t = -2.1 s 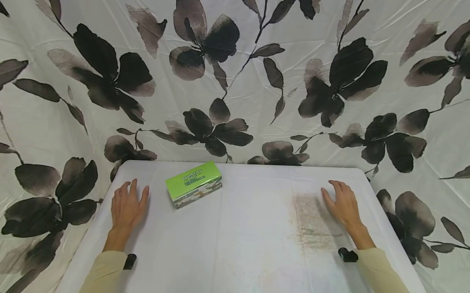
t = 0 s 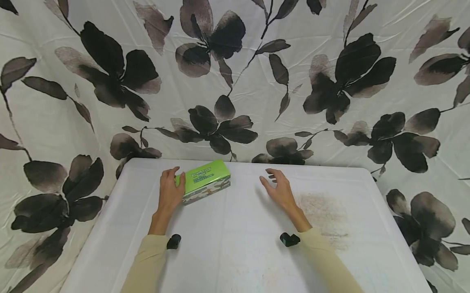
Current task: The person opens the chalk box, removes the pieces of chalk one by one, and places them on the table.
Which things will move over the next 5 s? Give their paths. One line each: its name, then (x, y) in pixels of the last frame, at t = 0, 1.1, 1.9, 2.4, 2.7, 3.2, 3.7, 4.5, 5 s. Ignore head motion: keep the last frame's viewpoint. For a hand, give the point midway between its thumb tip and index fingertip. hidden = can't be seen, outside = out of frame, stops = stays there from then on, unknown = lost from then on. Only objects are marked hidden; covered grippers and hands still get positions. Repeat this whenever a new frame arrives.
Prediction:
green cardboard chalk box: (205, 181) (213, 183) (224, 183) (232, 186) (237, 189) (241, 195) (244, 201) (245, 210) (245, 211)
left hand: (175, 170) (182, 175) (194, 175) (203, 176) (207, 178) (211, 183) (215, 188) (215, 195) (216, 202)
right hand: (256, 173) (231, 174) (242, 176) (251, 181) (256, 184) (262, 192) (265, 199) (267, 208) (265, 204)

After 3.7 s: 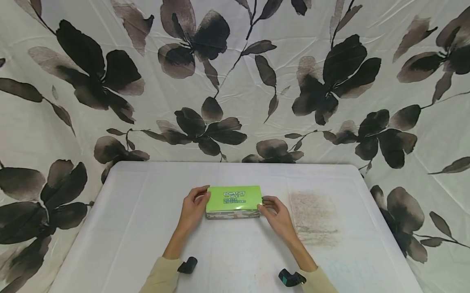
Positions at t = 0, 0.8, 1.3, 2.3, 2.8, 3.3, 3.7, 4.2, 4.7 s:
green cardboard chalk box: (234, 202) (234, 210) stops
left hand: (203, 189) (203, 196) (204, 203) (208, 210) stops
right hand: (253, 200) (254, 210) (253, 206) (225, 209) (226, 208) (228, 204) (250, 192) (252, 191) (250, 185)

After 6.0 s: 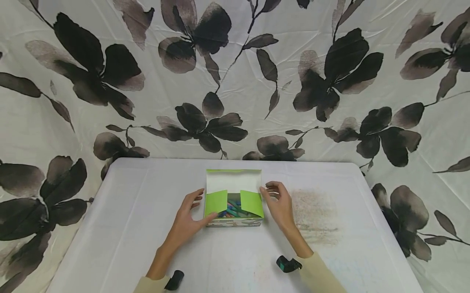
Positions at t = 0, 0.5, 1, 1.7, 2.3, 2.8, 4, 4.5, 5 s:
left hand: (204, 201) (209, 208) (208, 208) (197, 205) (193, 211) (200, 215) (196, 193) (200, 195) (200, 195)
right hand: (256, 185) (246, 205) (248, 205) (259, 201) (259, 208) (255, 213) (257, 214) (250, 214) (239, 199)

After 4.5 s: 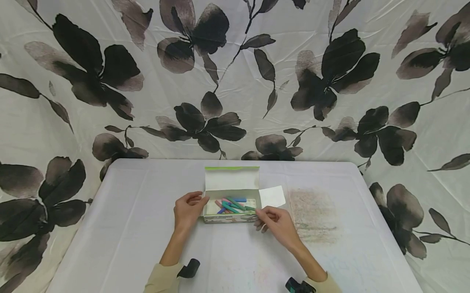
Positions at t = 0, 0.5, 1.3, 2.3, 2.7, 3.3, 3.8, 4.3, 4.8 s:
teal chalk stick: (230, 208) (230, 208) (228, 207) (244, 195) (258, 185) (282, 178) (296, 182) (298, 195) (296, 200)
right hand: (249, 213) (238, 199) (222, 207) (236, 194) (250, 183) (275, 175) (290, 180) (292, 191) (290, 197)

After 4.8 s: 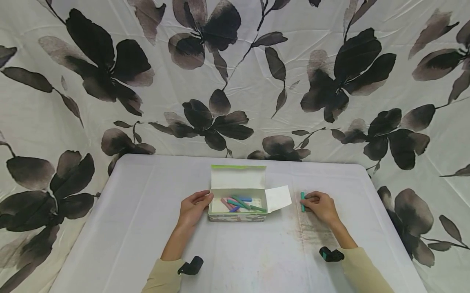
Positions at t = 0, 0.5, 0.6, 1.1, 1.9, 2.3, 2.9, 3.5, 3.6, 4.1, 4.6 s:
green chalk stick: (258, 208) (258, 208) (258, 208) (258, 208) (258, 208) (258, 208) (252, 206) (255, 196) (257, 193) (270, 183) (292, 177)
right hand: (296, 199) (297, 185) (295, 183) (277, 177) (245, 196) (245, 201) (245, 202) (243, 197) (244, 195) (260, 181) (285, 174)

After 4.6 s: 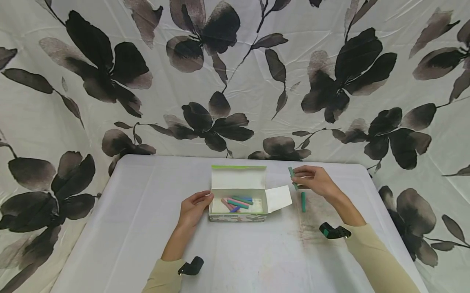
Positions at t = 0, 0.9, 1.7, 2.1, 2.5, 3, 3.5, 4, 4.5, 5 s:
green chalk stick: (293, 178) (311, 195) (311, 200) stops
right hand: (286, 175) (303, 191) (306, 190) (302, 181) (292, 173) (269, 173) (249, 183) (236, 199) (231, 206) (231, 207)

